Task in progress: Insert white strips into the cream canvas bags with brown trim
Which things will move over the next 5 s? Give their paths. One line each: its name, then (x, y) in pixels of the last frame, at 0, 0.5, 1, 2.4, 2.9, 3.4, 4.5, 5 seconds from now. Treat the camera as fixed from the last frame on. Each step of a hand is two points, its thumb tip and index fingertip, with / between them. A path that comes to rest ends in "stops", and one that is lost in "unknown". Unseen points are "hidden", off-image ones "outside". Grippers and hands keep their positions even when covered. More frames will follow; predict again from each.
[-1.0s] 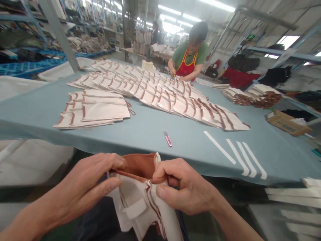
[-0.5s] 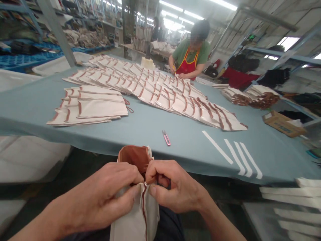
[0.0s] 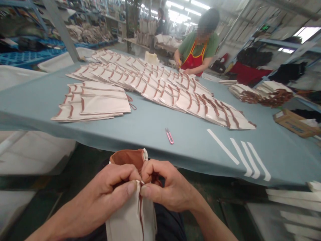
cream canvas bag with brown trim: (131, 199) (129, 203) (125, 202) (126, 209) (123, 208) (127, 215) (126, 211) (129, 211)
left hand: (136, 180)/(127, 202) (136, 192)/(119, 206) (134, 183)/(122, 200) (125, 176)/(115, 194) unknown
right hand: (133, 198)/(147, 188) (135, 194)/(143, 190) (138, 182)/(134, 189) (136, 185)/(136, 185) (135, 190)/(135, 190) (131, 191)/(137, 192) (139, 188)/(140, 196) (142, 188)/(150, 199)

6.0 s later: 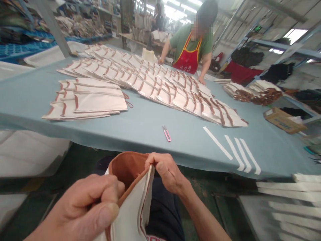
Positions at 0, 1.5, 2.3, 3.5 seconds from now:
cream canvas bag with brown trim: (130, 199) (138, 201) (139, 207) (135, 205)
right hand: (155, 168)/(147, 175) (144, 185)/(148, 181) (144, 185)/(156, 183) (140, 185)/(146, 182)

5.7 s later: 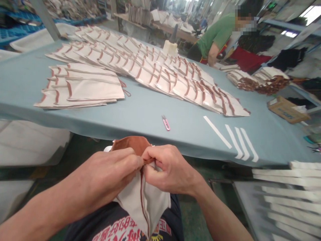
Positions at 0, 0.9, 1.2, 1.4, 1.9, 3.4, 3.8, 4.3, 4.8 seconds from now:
cream canvas bag with brown trim: (140, 187) (139, 186) (135, 190) (135, 190) (134, 192) (142, 188) (144, 188) (146, 183) (145, 180)
left hand: (131, 167)/(136, 176) (133, 171)/(137, 170) (132, 172)/(124, 185) (130, 174)/(122, 189) (142, 172)/(122, 186) unknown
right hand: (149, 169)/(148, 173) (149, 174)/(147, 178) (148, 176)/(146, 182) (142, 182)/(144, 186) (144, 178)/(142, 186) (152, 190)/(165, 174) (140, 179)/(152, 165) (141, 170)/(150, 156) (143, 162)/(151, 158)

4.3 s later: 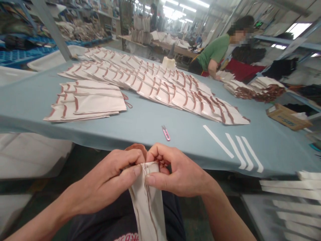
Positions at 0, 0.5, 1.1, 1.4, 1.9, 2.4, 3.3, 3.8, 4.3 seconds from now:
cream canvas bag with brown trim: (146, 197) (145, 194) (139, 200) (136, 201) (134, 200) (133, 208) (131, 202) (125, 207) (115, 213)
left hand: (140, 165)/(136, 184) (142, 168)/(128, 185) (135, 174)/(122, 190) (133, 172)/(129, 189) (133, 173)/(128, 191) (126, 183)/(122, 196) (123, 179)/(129, 188) (113, 187)/(131, 184) (112, 194)/(127, 190)
right hand: (141, 183)/(150, 169) (143, 175)/(151, 171) (141, 180)/(145, 178) (143, 178)/(143, 179) (132, 185)/(145, 184) (139, 184)/(144, 187) (134, 182)/(141, 183) (128, 179)/(137, 191) (129, 188)/(132, 198)

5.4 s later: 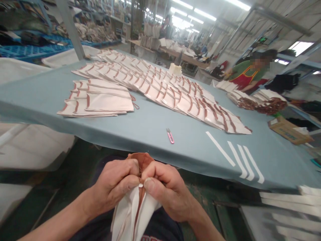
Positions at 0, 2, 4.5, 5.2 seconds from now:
cream canvas bag with brown trim: (133, 202) (157, 175) (136, 192) (136, 186)
white strip: (221, 149) (221, 149) (144, 170) (145, 171)
right hand: (136, 187)/(147, 195) (150, 155)/(151, 157) (139, 172)/(142, 172) (146, 161)/(146, 172)

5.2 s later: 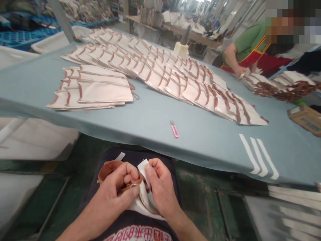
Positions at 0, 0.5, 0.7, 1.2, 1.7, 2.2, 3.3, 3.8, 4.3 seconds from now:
cream canvas bag with brown trim: (134, 190) (133, 191) (134, 182) (136, 180) (126, 180) (125, 180) (135, 175) (137, 183) (147, 213)
white strip: (144, 171) (153, 179) (154, 186) (156, 183) (145, 180) (143, 179) (152, 189) (158, 206) outside
left hand: (144, 186)/(134, 186) (136, 184)/(126, 204) (141, 177)/(135, 198) (144, 166)/(144, 183) (139, 167)/(126, 190) (137, 167)/(130, 187) (137, 175)/(141, 186) (144, 178)/(146, 189) (148, 188)/(147, 207)
right hand: (145, 163)/(146, 172) (151, 172)/(153, 180) (149, 185)/(147, 189) (149, 177)/(150, 183) (143, 175)/(145, 182) (142, 174)/(142, 179) (139, 171)/(146, 177) (143, 168)/(149, 176) (152, 194)/(145, 179)

